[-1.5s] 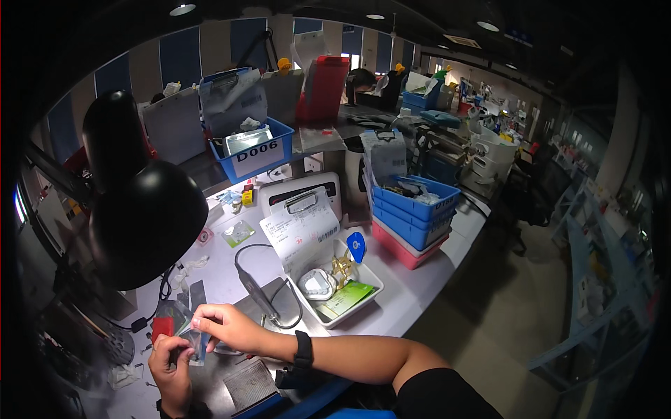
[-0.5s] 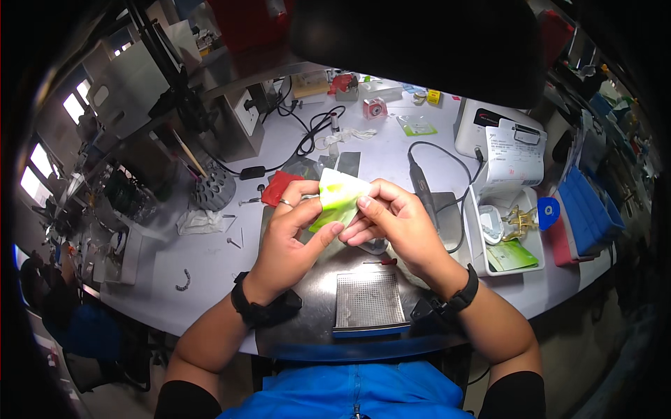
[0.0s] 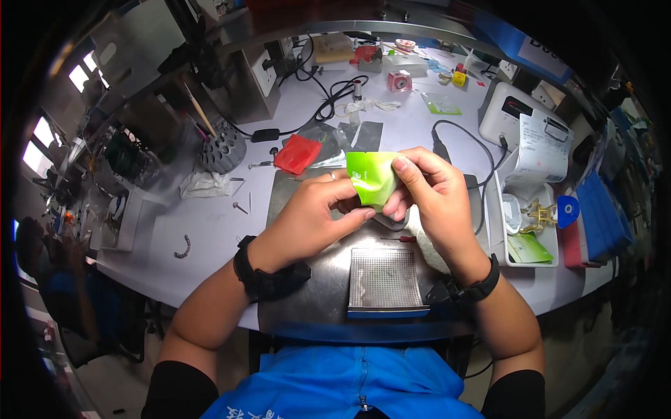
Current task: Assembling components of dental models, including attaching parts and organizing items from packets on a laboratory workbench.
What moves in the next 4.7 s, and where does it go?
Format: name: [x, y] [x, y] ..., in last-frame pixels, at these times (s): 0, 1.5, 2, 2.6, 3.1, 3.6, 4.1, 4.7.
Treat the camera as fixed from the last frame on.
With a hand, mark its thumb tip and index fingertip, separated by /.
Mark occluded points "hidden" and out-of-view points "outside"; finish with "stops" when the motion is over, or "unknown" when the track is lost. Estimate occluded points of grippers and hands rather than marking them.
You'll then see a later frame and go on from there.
green packet: [372, 176] [371, 162] [310, 150] [308, 140] stops
blue dental model with pink gum: [390, 219] [390, 219] [390, 219] [390, 219] [388, 204] [295, 147] [297, 169] [315, 185]
small metal abutment: hidden hidden [358, 191] [358, 191] [358, 191] [358, 191] [356, 188] [370, 182]
small clear plastic wrapper: hidden hidden [347, 174] [342, 165] hidden hidden hidden [332, 152]
left hand: [366, 213]/[373, 192] [347, 187]/[349, 182] [292, 146]/[290, 133] [320, 187]/[336, 177] [338, 172]/[345, 158] [273, 119]/[322, 118] [271, 152]/[313, 133] [326, 228]/[311, 173]
right hand: [399, 159]/[385, 168] [389, 172]/[389, 172] [403, 174]/[396, 168] [405, 384]/outside [398, 222]/[389, 177] [379, 176]/[374, 160] [371, 195]/[366, 188] [384, 188]/[380, 181]

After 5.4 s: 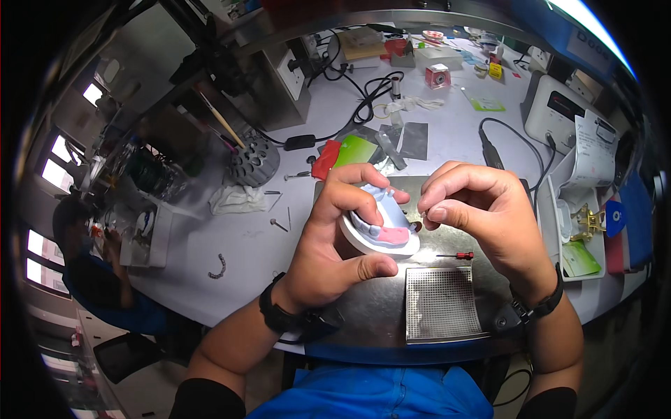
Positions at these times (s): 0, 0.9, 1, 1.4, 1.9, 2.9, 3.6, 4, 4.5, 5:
blue dental model with pink gum: [380, 221] [381, 226] [382, 227] [382, 227] [382, 230] [385, 235] [385, 235] [390, 237] [396, 242] [399, 237]
small metal abutment: [423, 216] [408, 233] [407, 235] [407, 237] [407, 244] [410, 249] [400, 245] [405, 250] hidden hidden
left hand: [394, 283]/[376, 215] [403, 288]/[383, 221] [403, 288]/[383, 221] [405, 287]/[384, 223] [409, 292]/[388, 233] [407, 295]/[396, 222] [413, 288]/[402, 200] [413, 292]/[409, 199] [416, 298]/[422, 195] [408, 282]/[409, 185]
right hand: [435, 212]/[423, 203] [417, 229]/[405, 224] [417, 231]/[404, 226] [418, 230]/[411, 221] [420, 240]/[421, 231] [421, 254]/[424, 242] [410, 247]/[409, 237] [423, 249]/[421, 238] [427, 250]/[426, 243] [426, 245]/[422, 245]

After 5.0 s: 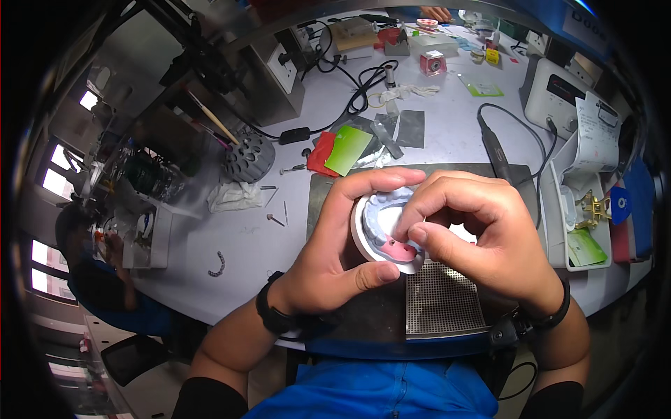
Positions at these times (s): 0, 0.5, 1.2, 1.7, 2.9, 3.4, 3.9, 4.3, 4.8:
blue dental model with pink gum: [389, 228] [382, 244] [376, 269] stops
left hand: [399, 275]/[399, 174] [394, 268]/[385, 230] [341, 324]/[354, 297] [336, 361]/[352, 347] [442, 411]/[461, 392] outside/[458, 404] outside/[464, 390] [409, 390]/[422, 376] [365, 379]/[381, 368]
right hand: [419, 236]/[415, 236] [523, 348]/[519, 342] outside/[482, 398] outside/[481, 409] [475, 413]/[485, 407] [481, 413]/[471, 409] [523, 390]/[520, 386] [472, 378]/[467, 375] [467, 356]/[463, 352]

